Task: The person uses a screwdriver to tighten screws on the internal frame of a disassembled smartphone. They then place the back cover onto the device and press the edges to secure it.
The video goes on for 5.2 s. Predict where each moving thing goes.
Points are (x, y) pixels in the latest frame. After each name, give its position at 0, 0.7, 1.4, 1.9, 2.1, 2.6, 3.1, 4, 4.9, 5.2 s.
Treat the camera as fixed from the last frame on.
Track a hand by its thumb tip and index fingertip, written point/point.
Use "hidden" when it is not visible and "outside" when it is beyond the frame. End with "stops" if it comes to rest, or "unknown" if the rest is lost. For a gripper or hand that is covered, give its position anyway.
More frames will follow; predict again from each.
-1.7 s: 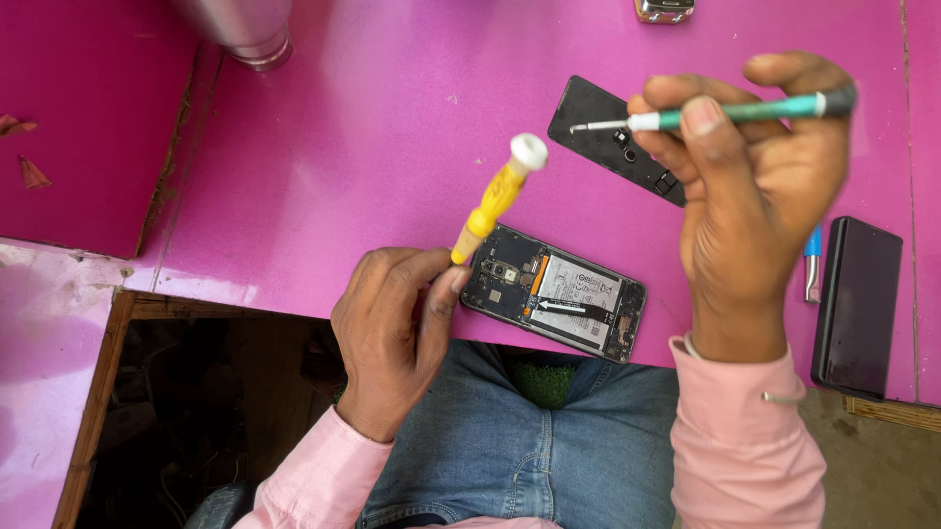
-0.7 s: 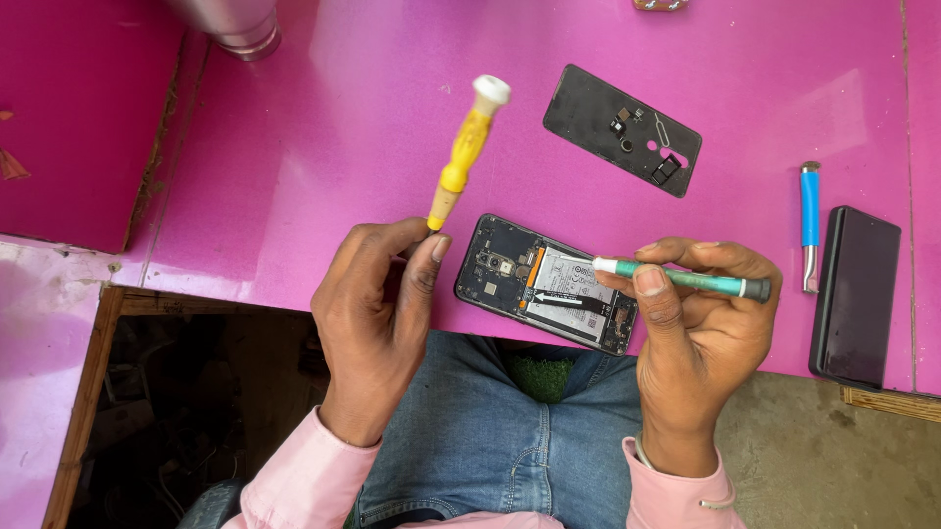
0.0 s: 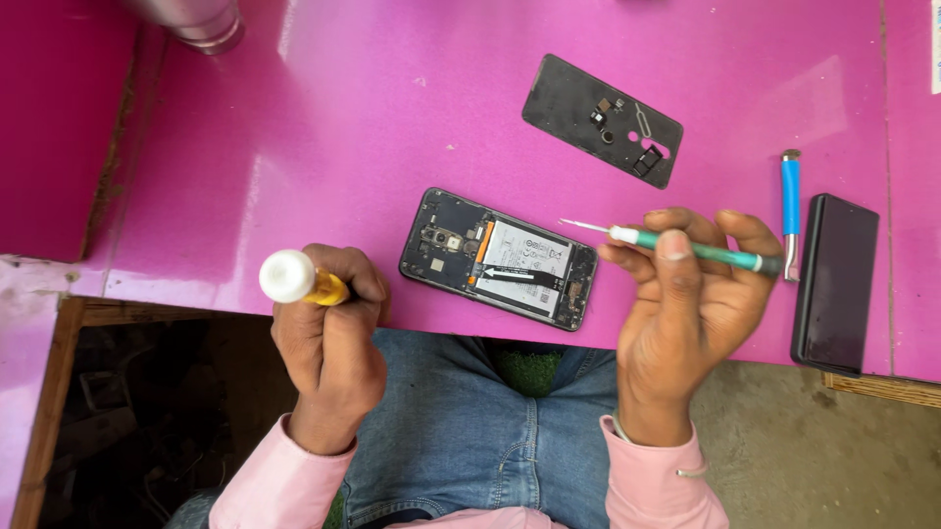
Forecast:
yellow screwdriver with white cap: (321, 287) (337, 313) (343, 313) (401, 398) (525, 389) (559, 335) (570, 324) (564, 366) (693, 257) (689, 250)
green screwdriver: (673, 247) (685, 290) (687, 288) (687, 279) (689, 275) (681, 273) (678, 271) (630, 291) stops
left hand: (354, 294)/(369, 289) (399, 317)/(360, 320) (400, 316)/(366, 319) (445, 319)/(390, 351) (541, 336)/(526, 312) (568, 311)/(570, 243) (576, 323)/(571, 242) (544, 383)/(529, 334) (499, 344)/(497, 274) (501, 343)/(505, 279)
right hand: (674, 239)/(717, 220) (678, 278)/(719, 266) (678, 276)/(726, 268) (676, 266)/(725, 264) (678, 266)/(723, 264) (667, 264)/(717, 264) (670, 262)/(717, 257) (576, 412)/(655, 334) (673, 254)/(782, 249) (673, 253)/(777, 249)

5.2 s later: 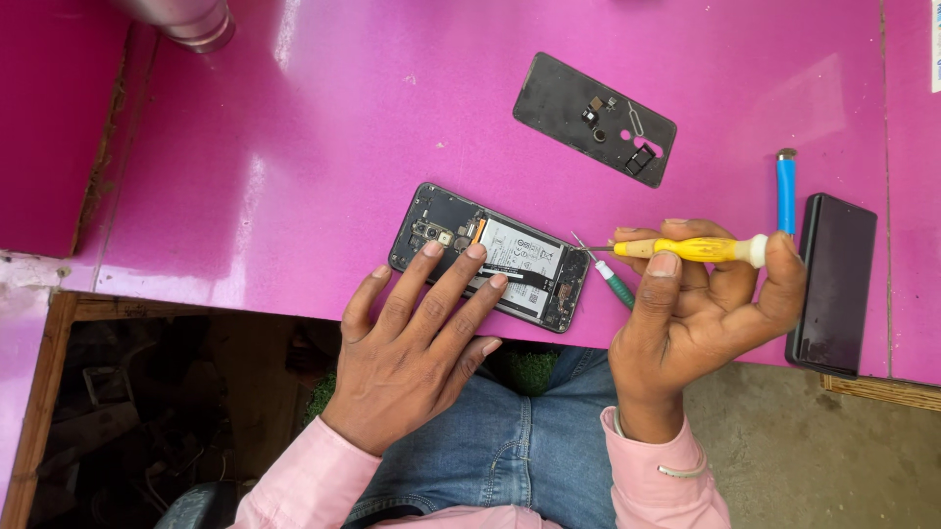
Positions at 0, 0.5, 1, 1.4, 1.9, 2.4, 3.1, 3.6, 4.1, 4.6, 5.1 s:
yellow screwdriver with white cap: (682, 250) (677, 249) (664, 246) (650, 252) (656, 220) (653, 214) (656, 217) (672, 220) (743, 241) (644, 275) (732, 258)
green screwdriver: (622, 292) (622, 292) (622, 292) (622, 292) (622, 292) (622, 292) (622, 292) (622, 292) (622, 292) (630, 287) (717, 251)
left hand: (495, 342)/(499, 278) (499, 341)/(516, 286) stops
right hand: (666, 253)/(770, 249) (662, 251)/(763, 249) (644, 252)/(740, 251) (632, 257)/(724, 249) (655, 224)/(750, 220) (634, 229)/(733, 208) (625, 225)/(724, 202) (649, 225)/(752, 210) (733, 249)/(799, 255) (644, 303)/(669, 281) (708, 274)/(728, 265)

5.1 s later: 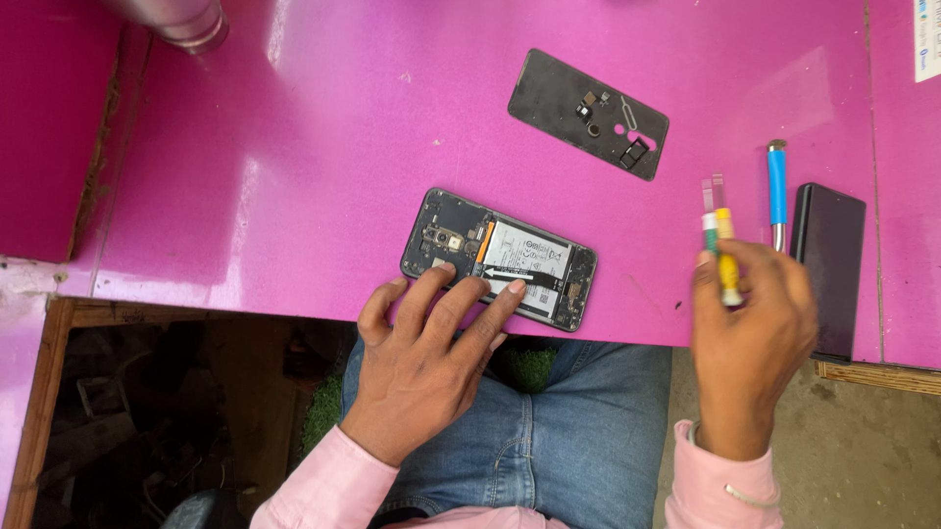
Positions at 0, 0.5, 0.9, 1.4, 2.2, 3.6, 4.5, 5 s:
yellow screwdriver with white cap: (726, 250) (748, 234) (770, 218) stops
green screwdriver: (712, 242) (735, 228) (757, 214) stops
opened black smartphone: (498, 260) (498, 260) (505, 264) (512, 264) (515, 266) (514, 268) (491, 253) (471, 246)
fingerprint sensor with flex cable: (587, 113) (587, 113) (587, 113) (568, 132) (499, 236) (477, 261) hidden hidden
left hand: (501, 335)/(516, 284) (496, 335)/(514, 285) (497, 338)/(520, 289) (498, 334)/(524, 290) (505, 334)/(525, 291) (473, 297)/(455, 255) (465, 291)/(450, 257) (450, 300)/(437, 259)
right hand: (703, 266)/(722, 257) (697, 193)/(716, 179) (572, 151)/(594, 127) (570, 157)/(581, 145) (518, 234)/(520, 218) (497, 265)/(466, 232) (469, 283)/(461, 238) (456, 296)/(451, 239)

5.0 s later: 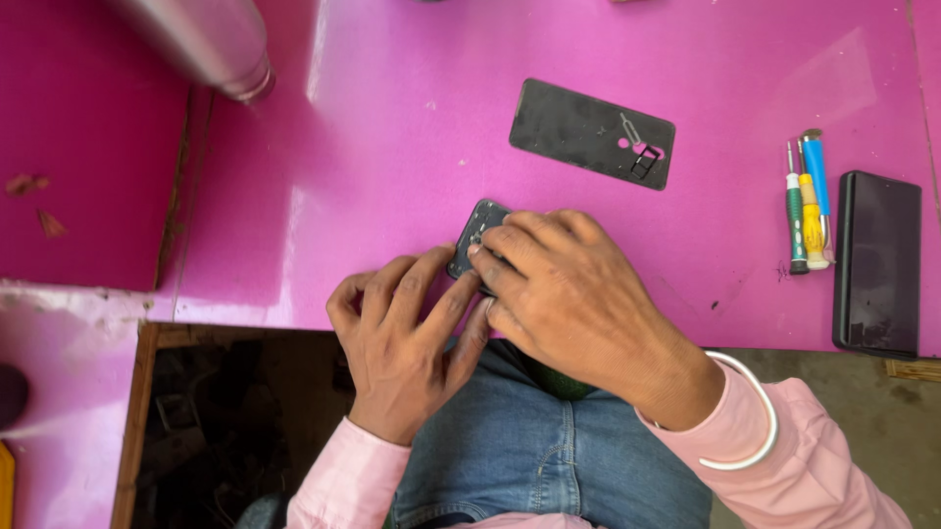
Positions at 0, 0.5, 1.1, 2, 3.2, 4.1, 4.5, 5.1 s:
opened black smartphone: (503, 257) (536, 276) (536, 275) (545, 278) stops
metal SIM ejector pin: (629, 131) (629, 131) (629, 131) (629, 131) (619, 126) hidden hidden (715, 180)
black SIM card tray: (645, 162) (645, 162) (645, 162) (645, 162) (645, 162) (644, 158) (651, 166) (601, 275)
left hand: (486, 310)/(471, 271) (477, 324)/(462, 279) (478, 327)/(463, 283) (497, 308)/(466, 252) (508, 309)/(465, 257) (513, 308)/(454, 234) (513, 305)/(451, 230) (502, 309)/(450, 232)
right hand: (491, 306)/(483, 252) (475, 305)/(475, 254) (478, 310)/(477, 256) (565, 344)/(619, 239) (636, 136)/(640, 136) (633, 180)/(661, 146) (628, 178)/(657, 159) (580, 356)/(593, 277)

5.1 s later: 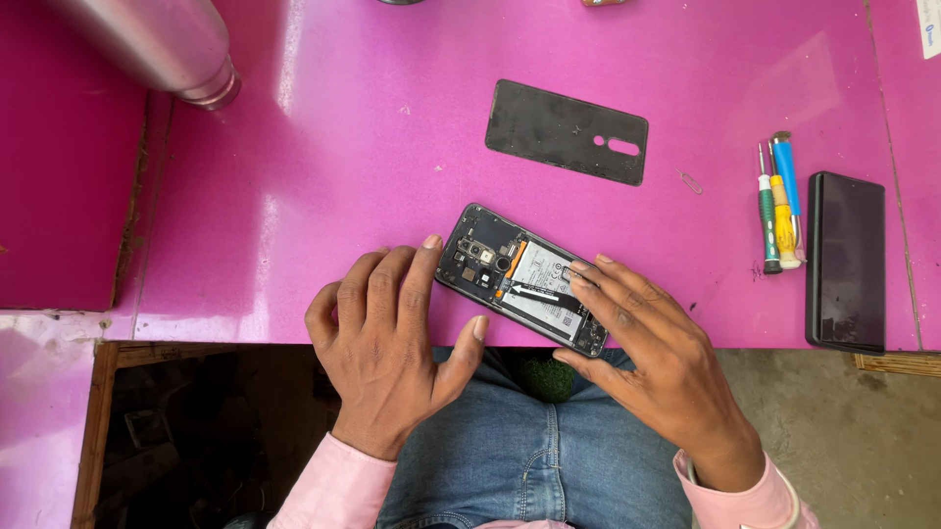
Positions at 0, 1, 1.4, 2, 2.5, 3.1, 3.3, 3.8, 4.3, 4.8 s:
opened black smartphone: (526, 281) (503, 340) (376, 240) (386, 222) (376, 220) (382, 219) (384, 218) (376, 219) (379, 216) (461, 268)
black SIM card tray: (581, 281) (603, 302) (616, 315) (527, 281) (518, 292) (487, 269) (487, 273) hidden hidden hidden
left hand: (483, 314)/(429, 237) (478, 335)/(488, 308) (418, 289)/(367, 226) (430, 283)/(378, 215) (417, 276)/(373, 213) (427, 280)/(377, 213) (427, 282)/(379, 214) (423, 284)/(374, 216) (415, 295)/(358, 221) (435, 315)/(492, 274)
right hand: (562, 360)/(573, 280) (597, 355)/(607, 321) (607, 330)/(630, 320) (537, 295)/(566, 267) (541, 285)/(542, 262) (512, 279)/(529, 241) (506, 283)/(526, 255) (460, 310)/(480, 269) (543, 250)/(564, 193) (585, 129)/(603, 65)

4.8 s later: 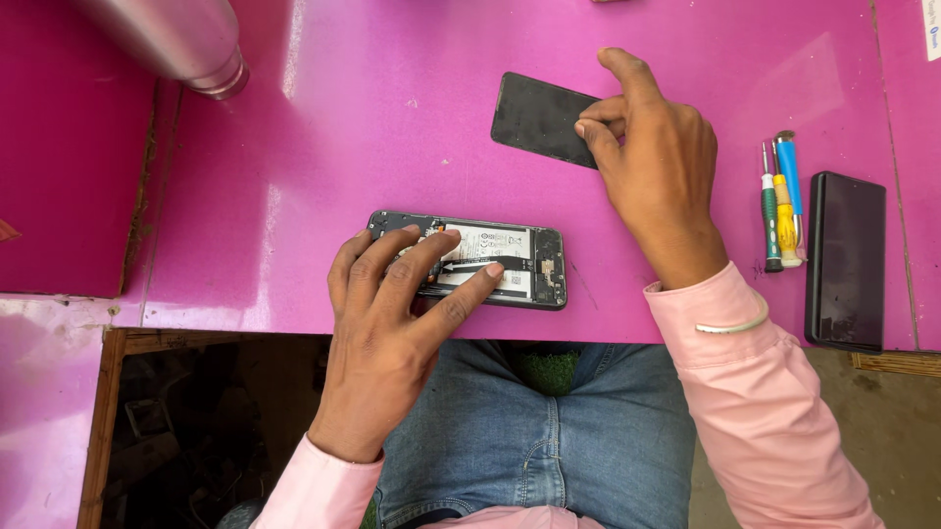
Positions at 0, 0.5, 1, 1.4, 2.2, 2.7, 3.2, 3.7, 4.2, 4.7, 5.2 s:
opened black smartphone: (465, 262) (467, 249) (465, 241) (463, 240) (459, 229) stops
black phone back cover: (570, 125) (570, 125) (577, 148) (599, 191) (633, 387) (602, 398) (553, 301) (539, 281) (536, 275) (496, 223) (467, 229)
left hand: (438, 308)/(495, 268) (443, 314)/(496, 255) (435, 309)/(475, 242) (433, 306)/(475, 241) (460, 288)/(462, 230) (535, 349)/(543, 355) (498, 317)/(506, 318) (486, 306)/(492, 313) (485, 309)/(485, 319) (424, 277)/(351, 210) (431, 285)/(368, 225)
right hand: (589, 125)/(609, 62) (648, 287)/(650, 244) (586, 212)/(620, 132) (595, 226)/(650, 120) (665, 372)/(635, 342) (614, 406)/(611, 417) (534, 419)/(593, 322) (552, 376)/(661, 282) (558, 365)/(668, 276) (545, 296)/(583, 157) (525, 295)/(545, 150)

